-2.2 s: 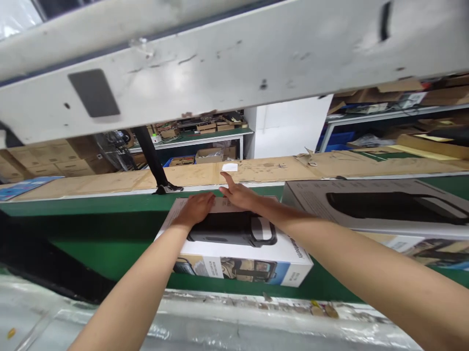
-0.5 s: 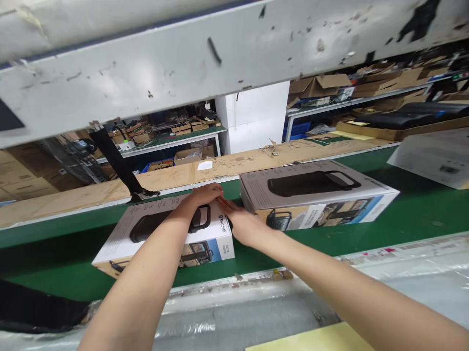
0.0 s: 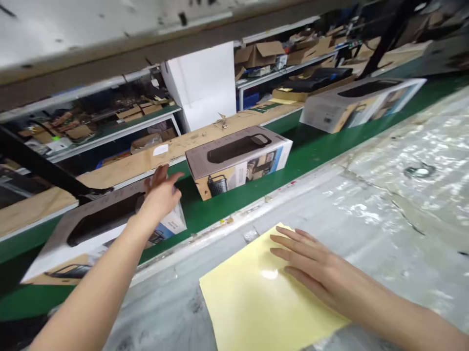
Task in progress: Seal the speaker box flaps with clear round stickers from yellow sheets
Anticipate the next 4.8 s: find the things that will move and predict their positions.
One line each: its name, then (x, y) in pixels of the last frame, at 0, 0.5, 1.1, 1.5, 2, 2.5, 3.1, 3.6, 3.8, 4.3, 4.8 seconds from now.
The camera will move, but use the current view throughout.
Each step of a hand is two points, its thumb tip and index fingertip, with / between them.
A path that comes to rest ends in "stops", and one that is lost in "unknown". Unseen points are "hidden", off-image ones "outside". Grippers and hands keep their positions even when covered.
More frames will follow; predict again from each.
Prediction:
white speaker box: (106, 232) (94, 239) stops
white speaker box: (238, 161) (238, 161) (238, 161) (238, 161) (238, 161) (238, 161) (226, 165) (224, 165) (221, 168) (216, 170) (215, 176)
yellow sticker sheets: (267, 292) (283, 297) (278, 295) (273, 295) (284, 292) (260, 272) (257, 258) stops
clear round sticker: hidden hidden hidden (299, 290) (234, 254) (248, 265) (225, 157) (218, 156) (207, 147) (172, 158) (153, 172)
left hand: (177, 192)/(186, 180) (263, 332)/(261, 285) (264, 333)/(261, 284) (263, 333)/(261, 285) (265, 341)/(261, 285) (248, 306)/(256, 282) (220, 185)/(213, 167) (216, 184)/(211, 173) (215, 185)/(211, 174) (174, 179)/(173, 176) (167, 185)/(166, 181)
right hand: (286, 270)/(265, 256) (300, 306)/(296, 320) (313, 320)/(298, 336) (302, 288)/(304, 289) (270, 262)/(238, 260) (275, 277)/(252, 278) (238, 175)/(230, 161) (229, 174)/(219, 156) (218, 170)/(212, 148) (175, 163)/(181, 163) (162, 180)/(153, 173)

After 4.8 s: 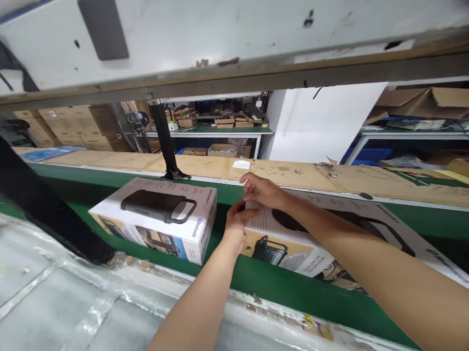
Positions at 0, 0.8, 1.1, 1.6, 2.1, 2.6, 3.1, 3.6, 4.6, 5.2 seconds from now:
white speaker box: (330, 239) (313, 232) (320, 239) (294, 232) (294, 232) (294, 232) (294, 232) (294, 232) (270, 228) (263, 222)
clear round sticker: hidden hidden hidden hidden hidden hidden hidden outside (267, 166) (383, 227)
left hand: (258, 210)/(251, 201) (253, 209)/(252, 197) (282, 216)/(276, 194) outside outside outside outside (328, 285)/(362, 298) (254, 184)/(253, 186) (325, 188)/(312, 190)
right hand: (245, 196)/(241, 184) (291, 236)/(281, 224) outside outside unknown

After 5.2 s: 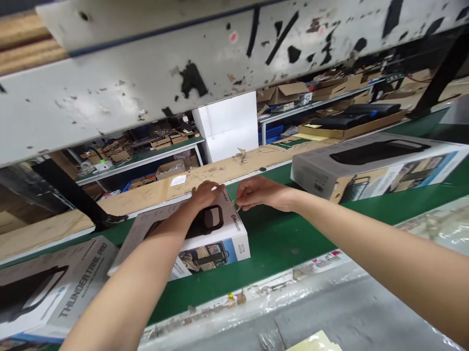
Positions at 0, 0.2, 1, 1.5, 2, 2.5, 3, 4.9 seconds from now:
white speaker box: (187, 237) (184, 238) (175, 238) (152, 234) (100, 252) stops
yellow sticker sheets: (315, 343) (315, 343) (315, 343) (315, 343) outside outside outside hidden
clear round sticker: (237, 206) (235, 195) hidden hidden hidden hidden hidden hidden
left hand: (220, 186)/(218, 190) (230, 196)/(228, 195) (224, 195)/(221, 194) (214, 246)/(219, 234) outside outside outside unknown
right hand: (235, 206)/(239, 200) (230, 203)/(233, 195) (255, 254)/(226, 230) (346, 315)/(315, 283) outside/(323, 347) outside outside unknown

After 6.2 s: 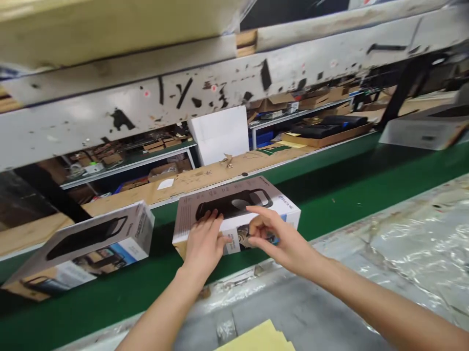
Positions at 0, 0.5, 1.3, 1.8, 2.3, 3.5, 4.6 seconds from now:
white speaker box: (236, 216) (228, 219) (215, 226) (205, 231) (208, 231) (188, 238) (166, 248)
clear round sticker: (240, 204) (224, 212) (231, 221) (206, 217) (207, 198) (160, 209) (130, 219)
left hand: (223, 236)/(222, 216) (222, 238)/(220, 219) (216, 241)/(214, 222) (213, 242)/(211, 224) (207, 244)/(207, 226) (153, 237)/(161, 223) (147, 241)/(156, 225)
right hand: (255, 236)/(246, 211) (237, 231)/(225, 215) (233, 246)/(225, 238) (219, 236)/(205, 222) (216, 224)/(211, 197) (166, 210)/(158, 209) (130, 230)/(138, 221)

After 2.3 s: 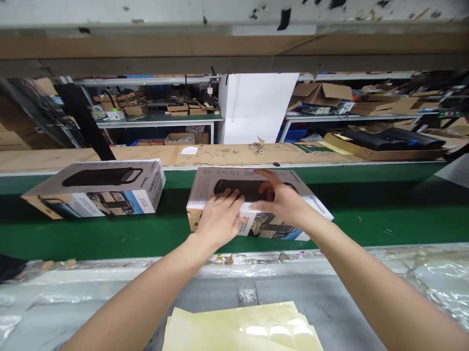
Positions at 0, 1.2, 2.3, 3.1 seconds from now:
white speaker box: (256, 204) (245, 206) (225, 206) (207, 218)
clear round sticker: (253, 171) (192, 168) (166, 169) hidden
left hand: (241, 216)/(245, 199) (190, 193)/(194, 182) (181, 194)/(187, 183) (173, 196)/(179, 184)
right hand: (255, 200)/(257, 172) (198, 172)/(190, 168) (168, 179)/(171, 173) (176, 181)/(170, 177)

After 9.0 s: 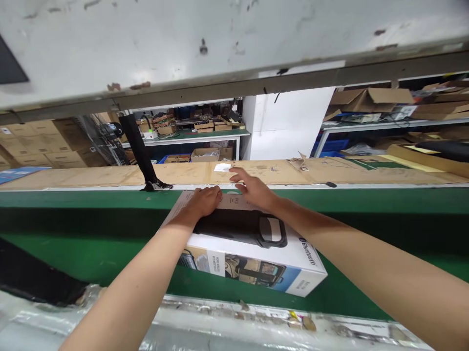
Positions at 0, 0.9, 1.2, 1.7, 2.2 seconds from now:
white speaker box: (242, 242) (221, 232) (221, 232) (214, 231) (209, 227)
clear round sticker: (227, 171) (303, 200) (285, 204) hidden hidden
left hand: (219, 193)/(220, 197) (278, 197)/(275, 200) (283, 208)/(278, 206) (276, 205)/(271, 204) (258, 206)/(258, 193)
right hand: (235, 189)/(228, 173) (314, 224)/(306, 210) (283, 215)/(287, 204) (306, 251)/(274, 215) outside/(367, 340)

